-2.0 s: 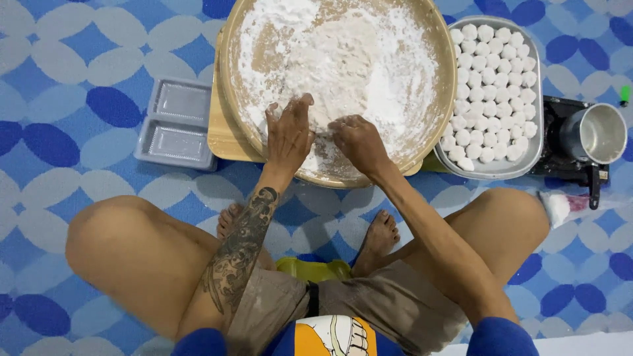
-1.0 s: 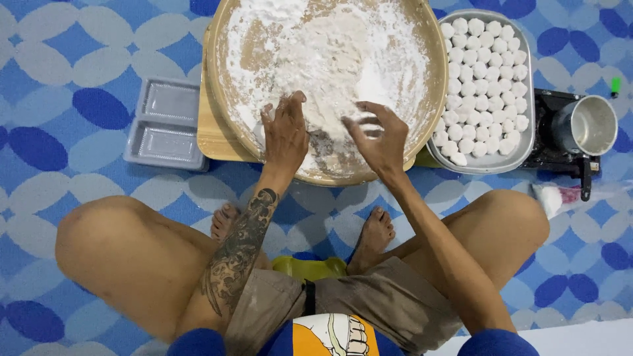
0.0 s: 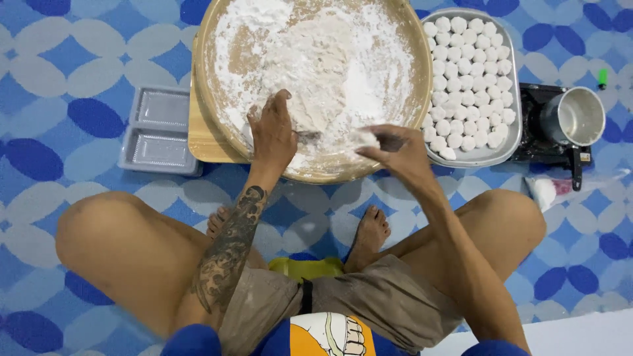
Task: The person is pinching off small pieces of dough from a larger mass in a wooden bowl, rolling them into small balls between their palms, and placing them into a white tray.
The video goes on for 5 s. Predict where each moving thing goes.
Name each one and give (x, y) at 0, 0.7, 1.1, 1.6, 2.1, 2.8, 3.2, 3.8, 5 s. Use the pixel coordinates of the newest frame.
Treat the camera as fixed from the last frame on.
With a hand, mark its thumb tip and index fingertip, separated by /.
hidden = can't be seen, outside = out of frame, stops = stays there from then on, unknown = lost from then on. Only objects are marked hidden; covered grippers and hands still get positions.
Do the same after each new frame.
small white dough piece: (364, 139) (366, 115) (357, 114) (386, 91) (361, 108) (375, 94) (386, 84) (387, 84) (331, 124)
left hand: (288, 133)/(289, 97) (292, 133)/(271, 84) (284, 138)/(258, 87) (281, 137)/(258, 89) (285, 139)/(266, 94) (281, 136)/(261, 92) (278, 136)/(258, 94) (279, 135)/(257, 92) (323, 122)/(325, 115)
right hand: (356, 155)/(365, 136) (363, 121)/(367, 104) (356, 116)/(358, 117) (382, 93)/(388, 83) (356, 112)/(360, 110) (382, 99)/(376, 94) (383, 88)/(387, 75) (383, 88)/(383, 73) (331, 135)/(340, 118)

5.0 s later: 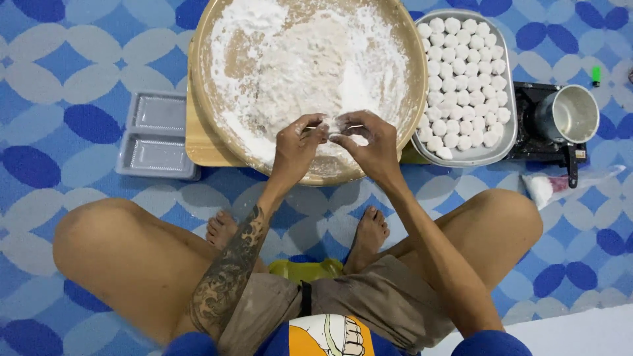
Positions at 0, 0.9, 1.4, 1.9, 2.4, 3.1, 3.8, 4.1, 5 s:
small white dough piece: (331, 127) (361, 103) (359, 101) (353, 100) (365, 85) (363, 78) (351, 80) (351, 87) (327, 104)
left hand: (323, 125)/(325, 118) (320, 140)/(317, 120) (314, 139)/(311, 118) (313, 136)/(310, 115) (312, 136)/(309, 114) (313, 130)/(312, 114) (312, 135)/(309, 114) (313, 135)/(310, 115) (316, 116)/(323, 89)
right hand: (331, 138)/(340, 121) (360, 107)/(361, 97) (362, 102)/(364, 95) (354, 105)/(358, 103) (362, 88)/(361, 80) (363, 82)/(363, 80) (359, 97)/(355, 93) (353, 91)/(353, 89) (327, 112)/(335, 91)

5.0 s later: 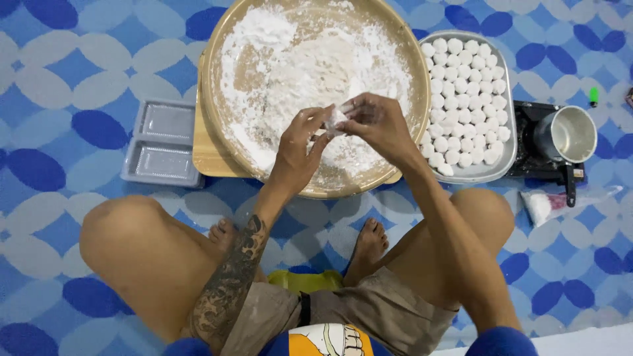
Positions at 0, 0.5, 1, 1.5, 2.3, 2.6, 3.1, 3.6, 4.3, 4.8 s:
small white dough piece: (335, 119) (333, 112) (333, 107) stops
left hand: (325, 131)/(332, 105) (326, 117)/(324, 105) (326, 112)/(319, 103) (331, 114)/(324, 100) (330, 113)/(324, 103) (325, 113)/(321, 98) (323, 111)/(317, 106) (327, 112)/(321, 100) (330, 118)/(318, 93) (325, 113)/(317, 88)
right hand: (335, 126)/(343, 107) (337, 109)/(343, 103) (331, 113)/(340, 95) (337, 106)/(346, 95) (336, 109)/(345, 98) (326, 114)/(333, 98) (330, 110)/(331, 99) (330, 111)/(337, 97) (333, 108)/(341, 98) (335, 108)/(344, 103)

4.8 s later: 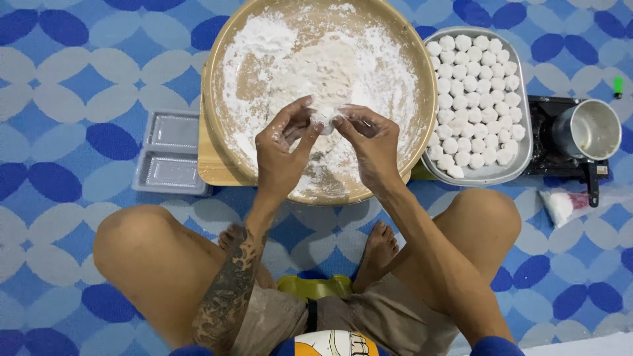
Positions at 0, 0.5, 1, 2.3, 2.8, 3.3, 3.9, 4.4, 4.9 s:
left hand: (319, 125)/(311, 101) (317, 122)/(314, 102) (312, 118)/(308, 100) (317, 122)/(315, 113) (316, 123)/(313, 108) (317, 124)/(314, 112) (319, 121)/(313, 111) (319, 124)/(315, 116) (316, 122)/(316, 122)
right hand: (330, 119)/(340, 113) (325, 125)/(334, 109) (323, 124)/(329, 108) (322, 129)/(329, 115) (334, 117)/(332, 109) (321, 127)/(327, 109) (328, 125)/(333, 113) (326, 124)/(331, 114) (328, 128)/(332, 120)

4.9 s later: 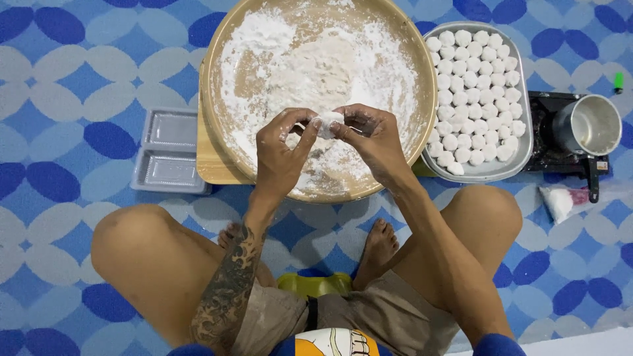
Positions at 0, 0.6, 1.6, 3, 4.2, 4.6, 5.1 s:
left hand: (316, 119)/(316, 119) (309, 116)/(313, 102) (318, 118)/(322, 112) (322, 121)/(318, 115) (318, 121)/(311, 107) (322, 123)/(318, 112) (322, 126)/(308, 99)
right hand: (328, 125)/(332, 116) (334, 119)/(339, 107) (332, 126)/(340, 107) (331, 119)/(340, 108) (328, 121)/(337, 101) (331, 115)/(328, 113) (327, 123)/(332, 115)

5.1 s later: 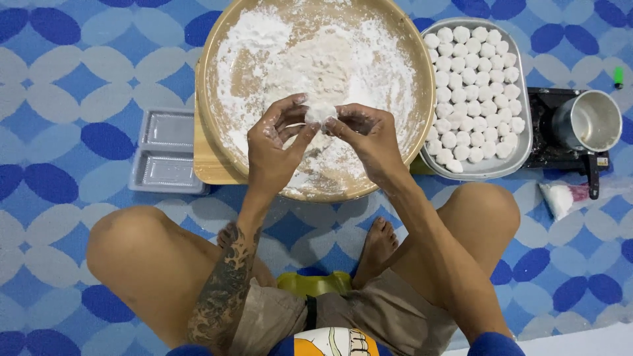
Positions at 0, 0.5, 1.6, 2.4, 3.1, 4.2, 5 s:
small white dough piece: (319, 114) (325, 119) (356, 123) (348, 119) (347, 121) (471, 149) (485, 166)
left hand: (318, 125)/(304, 97) (320, 124)/(315, 111) (353, 128)/(350, 111) (340, 121)/(337, 104) (347, 132)/(342, 111) (465, 164)/(464, 143) (468, 177)/(482, 161)
right hand: (323, 122)/(328, 113) (324, 116)/(328, 112) (359, 122)/(362, 112) (369, 122)/(375, 101) (351, 126)/(355, 114) (472, 147)/(478, 139) (489, 160)/(494, 158)

